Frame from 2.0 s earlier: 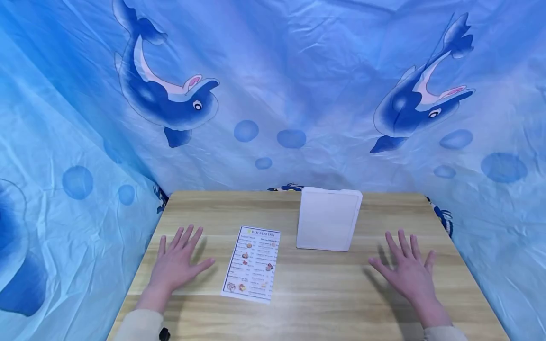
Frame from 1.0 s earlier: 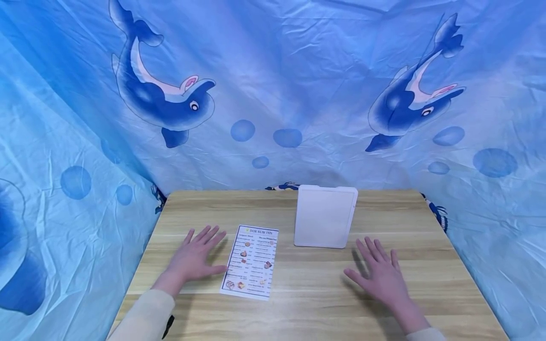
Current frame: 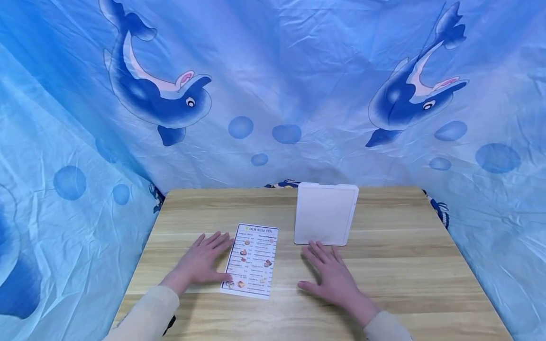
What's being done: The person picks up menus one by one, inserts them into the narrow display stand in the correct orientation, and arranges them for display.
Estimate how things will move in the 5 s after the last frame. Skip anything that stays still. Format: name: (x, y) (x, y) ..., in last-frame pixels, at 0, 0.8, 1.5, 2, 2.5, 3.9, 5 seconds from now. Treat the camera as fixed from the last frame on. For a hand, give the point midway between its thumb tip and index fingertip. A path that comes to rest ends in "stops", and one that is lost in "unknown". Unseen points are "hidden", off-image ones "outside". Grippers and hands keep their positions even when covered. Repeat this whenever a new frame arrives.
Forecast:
right hand: (297, 268) (270, 273) (261, 276) (261, 276) (265, 272) (267, 273) (264, 263)

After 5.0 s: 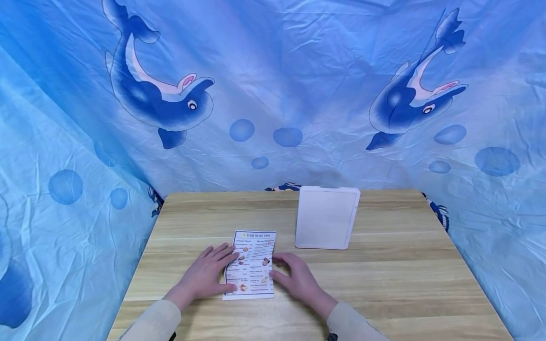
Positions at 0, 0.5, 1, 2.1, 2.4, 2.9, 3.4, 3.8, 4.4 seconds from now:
printed dim sum menu sheet: (252, 264) (251, 265) (252, 262) (262, 251) stops
right hand: (266, 267) (264, 267) (265, 266) (275, 255) (276, 254) (277, 255) (278, 256) (281, 255) (285, 254)

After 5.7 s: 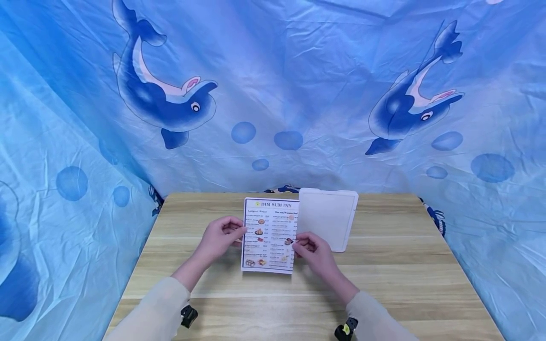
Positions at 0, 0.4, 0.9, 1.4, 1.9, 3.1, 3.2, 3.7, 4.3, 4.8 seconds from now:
printed dim sum menu sheet: (270, 236) (276, 226) (287, 215) (300, 202) (313, 189) (335, 158) stops
left hand: (239, 230) (246, 221) (257, 209) (269, 197) (282, 183) (304, 153) (304, 152) (308, 150) stops
right hand: (289, 246) (296, 235) (307, 223) (321, 211) (335, 198) (356, 167) stops

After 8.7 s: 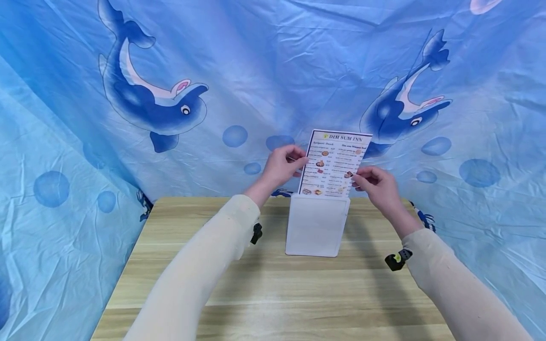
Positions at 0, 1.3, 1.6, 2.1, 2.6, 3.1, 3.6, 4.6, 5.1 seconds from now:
printed dim sum menu sheet: (332, 167) (328, 174) (328, 176) (327, 178) (326, 179) (326, 180) (326, 180) (324, 186) (324, 188)
left hand: (304, 158) (300, 166) (299, 170) (299, 172) (298, 168) (300, 160) (300, 157) (299, 163) (298, 166)

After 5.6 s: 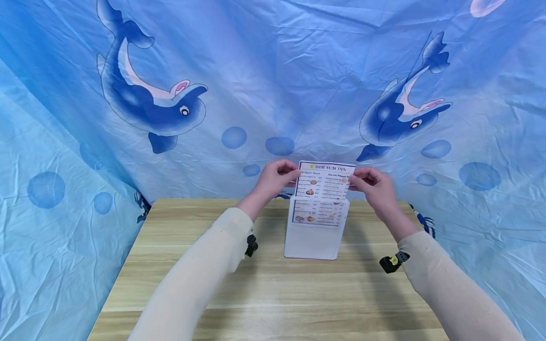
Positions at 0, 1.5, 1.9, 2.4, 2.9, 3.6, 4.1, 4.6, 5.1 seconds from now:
printed dim sum menu sheet: (322, 194) (319, 200) (319, 200) (319, 200) (319, 202) (319, 206) (319, 210) stops
left hand: (297, 172) (294, 176) (294, 173) (294, 170) (294, 170) (296, 175) (295, 179) stops
right hand: (347, 177) (343, 182) (343, 182) (344, 182) (343, 183) (346, 179) (345, 184) (346, 186) (345, 188)

